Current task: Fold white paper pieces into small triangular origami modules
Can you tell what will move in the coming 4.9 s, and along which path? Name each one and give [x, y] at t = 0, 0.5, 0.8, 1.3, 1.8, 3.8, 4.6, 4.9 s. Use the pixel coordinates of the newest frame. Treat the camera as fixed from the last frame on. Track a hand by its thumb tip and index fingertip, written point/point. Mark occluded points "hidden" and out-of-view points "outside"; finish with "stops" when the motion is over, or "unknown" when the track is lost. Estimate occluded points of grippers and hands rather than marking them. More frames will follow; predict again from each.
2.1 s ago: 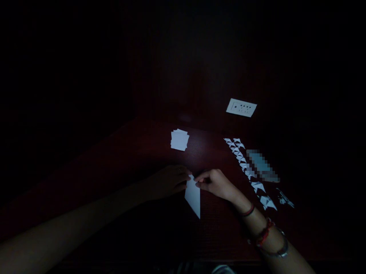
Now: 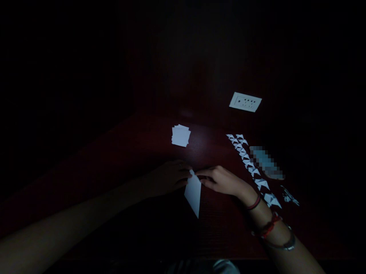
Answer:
white paper piece being folded: [193, 193] [193, 193] [192, 193] [195, 193] [196, 194] [194, 193] [196, 190] [182, 189]
right hand: [203, 183]/[192, 177] [206, 182]/[197, 182] unknown

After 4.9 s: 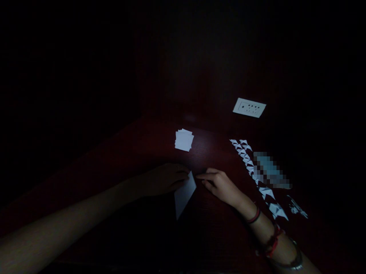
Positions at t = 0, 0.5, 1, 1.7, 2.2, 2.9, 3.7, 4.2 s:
white paper piece being folded: [184, 194] [182, 187] [186, 183] [187, 192] stops
left hand: [186, 183]/[191, 179] [185, 184]/[190, 180] [186, 191]/[191, 180] stops
right hand: [204, 182]/[195, 177] [201, 187]/[193, 187] [199, 188]/[195, 187] [199, 184]/[197, 182] [202, 183]/[200, 186] [201, 185]/[199, 187] [202, 183]/[200, 185] [203, 182]/[201, 184]

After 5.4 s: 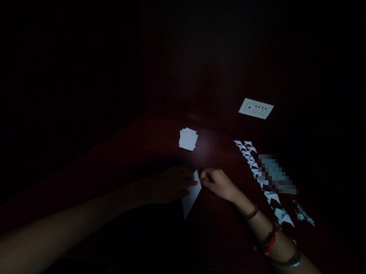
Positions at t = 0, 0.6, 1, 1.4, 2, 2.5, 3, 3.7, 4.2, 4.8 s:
white paper piece being folded: [191, 194] [191, 195] [190, 198] [190, 199] [190, 200] [190, 201] [191, 202] stops
left hand: [189, 193]/[198, 185] [188, 194]/[198, 185] [188, 197]/[200, 188] [188, 197]/[200, 188] [187, 198]/[198, 189] [188, 199]/[199, 190] [188, 200]/[199, 191] [191, 201]/[200, 190] stops
right hand: [204, 180]/[202, 182] [202, 178]/[201, 180] [202, 177]/[201, 178] [202, 177]/[202, 180] [204, 176]/[202, 178] [203, 177]/[201, 177] [203, 175]/[202, 178] [201, 177]/[200, 179] [201, 176]/[202, 178] [203, 172]/[204, 175]

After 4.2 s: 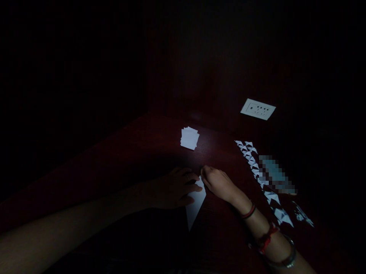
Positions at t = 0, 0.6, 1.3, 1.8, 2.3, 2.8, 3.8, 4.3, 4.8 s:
white paper piece being folded: [195, 203] [195, 202] [195, 203] [195, 203] [195, 203] [195, 203] [194, 203] [187, 203] [186, 202]
right hand: [203, 176]/[204, 178] [205, 172]/[205, 175] [204, 176]/[202, 176] [203, 175]/[203, 177] [206, 176]/[204, 178] [204, 174]/[204, 176] [203, 175]/[203, 176] [201, 172]/[199, 173] [201, 172]/[198, 170]

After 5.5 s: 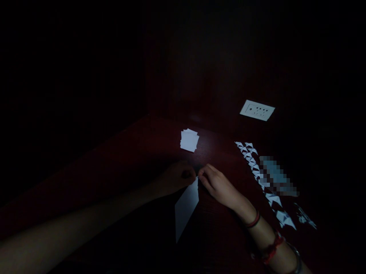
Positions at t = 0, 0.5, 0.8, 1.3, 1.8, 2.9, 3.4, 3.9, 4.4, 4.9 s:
white paper piece being folded: [186, 207] [183, 210] [183, 206] [179, 196] [192, 199] hidden [219, 195] [212, 197] [208, 187] [205, 180]
thin white paper strip: [198, 176] [199, 178] [208, 171] [210, 179] [212, 186] [311, 209] hidden hidden hidden hidden
left hand: [194, 178]/[194, 181] [192, 180]/[192, 183] [190, 177]/[190, 180] [190, 170]/[193, 169] [205, 188]/[211, 184] [297, 188]/[304, 192] [235, 175]/[236, 177] [198, 192]/[207, 175] [200, 187]/[206, 177] [197, 184]/[206, 171]
right hand: [201, 178]/[199, 180] [204, 177]/[202, 178] [211, 172]/[210, 173] [211, 182]/[210, 179] [221, 185]/[215, 184] [315, 198]/[311, 201] [263, 186]/[259, 188] [216, 178]/[216, 174] [222, 189]/[223, 185] [218, 172]/[216, 168]

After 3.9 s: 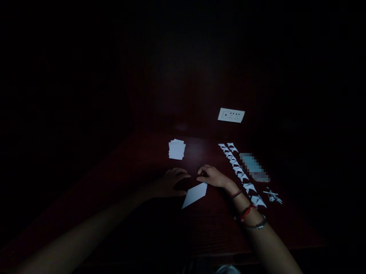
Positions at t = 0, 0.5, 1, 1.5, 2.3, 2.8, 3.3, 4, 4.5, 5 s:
white paper piece being folded: [195, 194] [191, 187] [188, 182] [185, 184] [187, 186] [186, 187] stops
left hand: [185, 192]/[191, 178] [186, 188]/[191, 179] [183, 187]/[189, 175] [180, 191]/[185, 187] [182, 197]/[189, 188] [183, 195]/[190, 185] stops
right hand: [198, 179]/[198, 176] [204, 186]/[204, 183] [200, 174]/[198, 171] [200, 180]/[195, 182] [198, 181]/[198, 178] [195, 183]/[191, 183] [197, 187]/[189, 188] [199, 189]/[190, 192] [198, 184]/[188, 183] [199, 184]/[188, 181]

